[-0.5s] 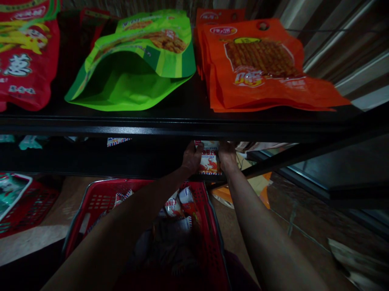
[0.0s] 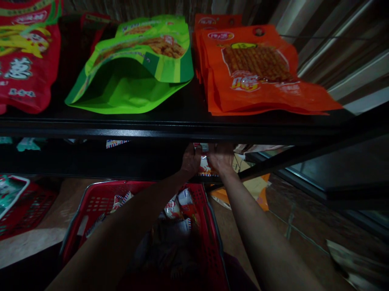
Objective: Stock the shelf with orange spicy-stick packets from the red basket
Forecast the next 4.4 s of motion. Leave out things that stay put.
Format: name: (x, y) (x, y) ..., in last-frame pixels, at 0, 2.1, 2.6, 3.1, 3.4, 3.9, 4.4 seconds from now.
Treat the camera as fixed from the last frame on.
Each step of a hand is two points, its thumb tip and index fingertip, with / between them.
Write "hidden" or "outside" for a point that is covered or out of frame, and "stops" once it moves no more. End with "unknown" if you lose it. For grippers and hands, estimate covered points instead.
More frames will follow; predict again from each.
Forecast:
white and orange snack packet: hidden (157, 210) (163, 211) (138, 221) (141, 215) (144, 215) (140, 211)
left hand: (199, 149)/(202, 149) (153, 257)/(155, 255) unknown

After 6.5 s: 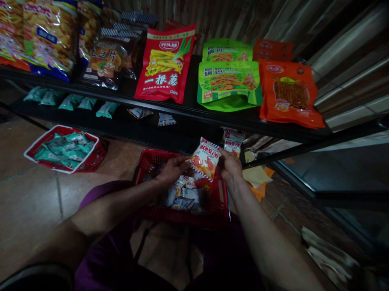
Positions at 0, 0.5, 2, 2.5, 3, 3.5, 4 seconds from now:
white and orange snack packet: (205, 158) (204, 156) (177, 154) (181, 154) (182, 151) stops
left hand: (194, 163)/(194, 160) (193, 162)/(193, 159) (170, 142)/(169, 142) (173, 143)/(174, 145) (171, 148)/(165, 144) (179, 150)/(175, 147) (184, 153)/(180, 151)
right hand: (218, 149)/(222, 150) (219, 146)/(219, 150) (194, 171)/(192, 162) (196, 168)/(194, 160) (196, 164)/(195, 155) (194, 163)/(191, 155) (186, 171)/(177, 164)

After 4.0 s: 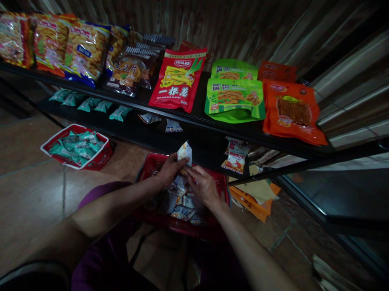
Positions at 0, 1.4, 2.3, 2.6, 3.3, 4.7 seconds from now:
white and orange snack packet: (185, 156) (202, 179) (204, 173) (201, 174) (203, 175) (202, 165)
left hand: (190, 158)/(185, 156) (203, 183)/(205, 176) (194, 171)/(197, 168) (190, 173)/(193, 171) (191, 175)/(191, 176) (194, 177)/(195, 172)
right hand: (190, 176)/(182, 168) (209, 161)/(207, 164) (215, 158)/(213, 158) (212, 159)/(211, 158) (217, 158)/(217, 158) (220, 155)/(221, 157)

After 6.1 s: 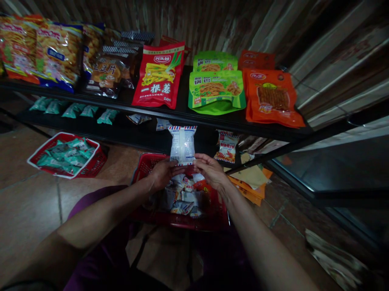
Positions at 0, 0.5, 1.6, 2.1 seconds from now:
white and orange snack packet: (182, 145) (175, 152) (175, 156) (181, 154)
left hand: (178, 163)/(180, 159) (175, 152)/(176, 152) unknown
right hand: (192, 162)/(195, 157) (188, 169)/(189, 163) (186, 167)/(181, 155) (182, 167)/(184, 153)

